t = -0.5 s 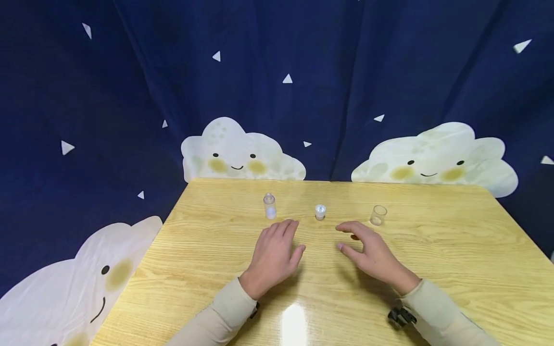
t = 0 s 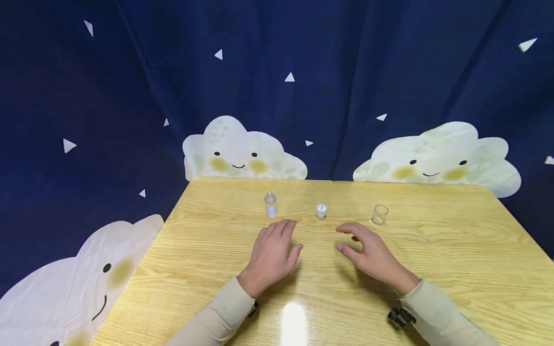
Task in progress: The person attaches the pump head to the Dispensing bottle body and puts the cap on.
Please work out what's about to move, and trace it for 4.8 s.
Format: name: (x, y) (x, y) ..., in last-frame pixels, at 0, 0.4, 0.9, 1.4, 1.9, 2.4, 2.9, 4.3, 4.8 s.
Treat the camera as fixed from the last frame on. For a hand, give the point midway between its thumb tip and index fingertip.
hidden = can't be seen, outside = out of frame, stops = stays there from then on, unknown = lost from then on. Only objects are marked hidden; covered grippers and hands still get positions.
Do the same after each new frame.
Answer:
left hand: (301, 233) (294, 229) (288, 225) (269, 214) (265, 208) (270, 205) (274, 203) stops

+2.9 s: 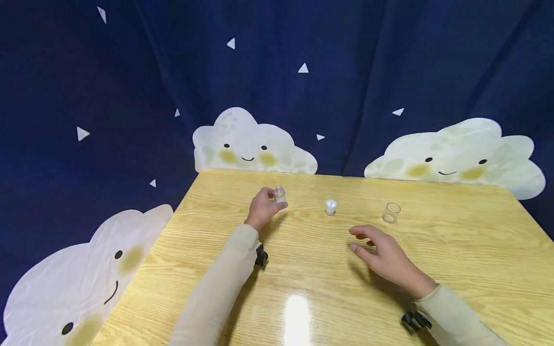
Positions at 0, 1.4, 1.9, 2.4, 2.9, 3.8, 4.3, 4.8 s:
clear dispensing bottle body: (280, 197) (279, 196) (280, 197) (285, 196) (284, 194) (295, 200) (303, 209) (306, 211)
left hand: (283, 198) (285, 197) (284, 198) (290, 194) (289, 197) (299, 202) (308, 208) (309, 211)

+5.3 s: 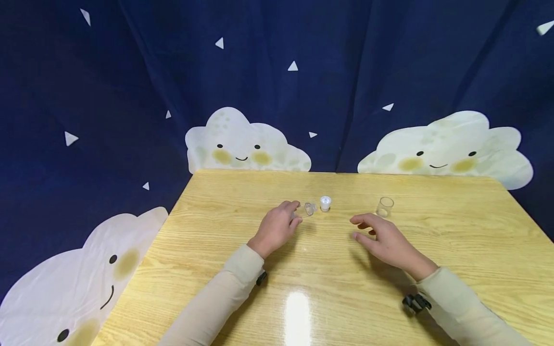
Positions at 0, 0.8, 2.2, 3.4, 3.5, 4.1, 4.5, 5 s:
white pump head: (325, 203) (325, 203) (325, 203) (328, 204) (329, 204) (329, 203) (334, 202) (340, 202)
right hand: (354, 227) (348, 218) (331, 198) (330, 203) (330, 204) (331, 203) (336, 202) (341, 199)

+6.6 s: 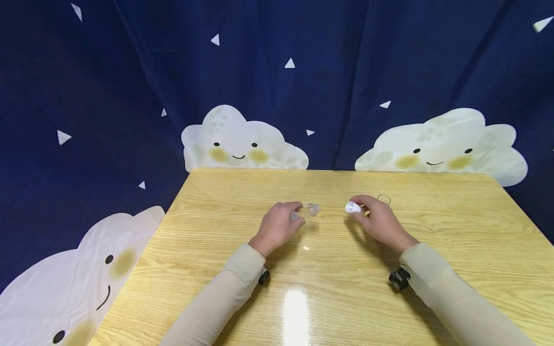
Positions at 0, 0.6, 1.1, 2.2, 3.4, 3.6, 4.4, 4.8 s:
clear dispensing bottle body: (304, 212) (307, 210) (307, 212) (311, 215) (313, 217) stops
white pump head: (353, 208) (357, 208) (356, 208) (340, 209) (336, 211) stops
left hand: (306, 215) (308, 211) (310, 214) (312, 218) (316, 218) stops
right hand: (353, 207) (356, 208) (354, 208) (338, 210) (336, 210) (336, 210) (336, 213) (335, 215)

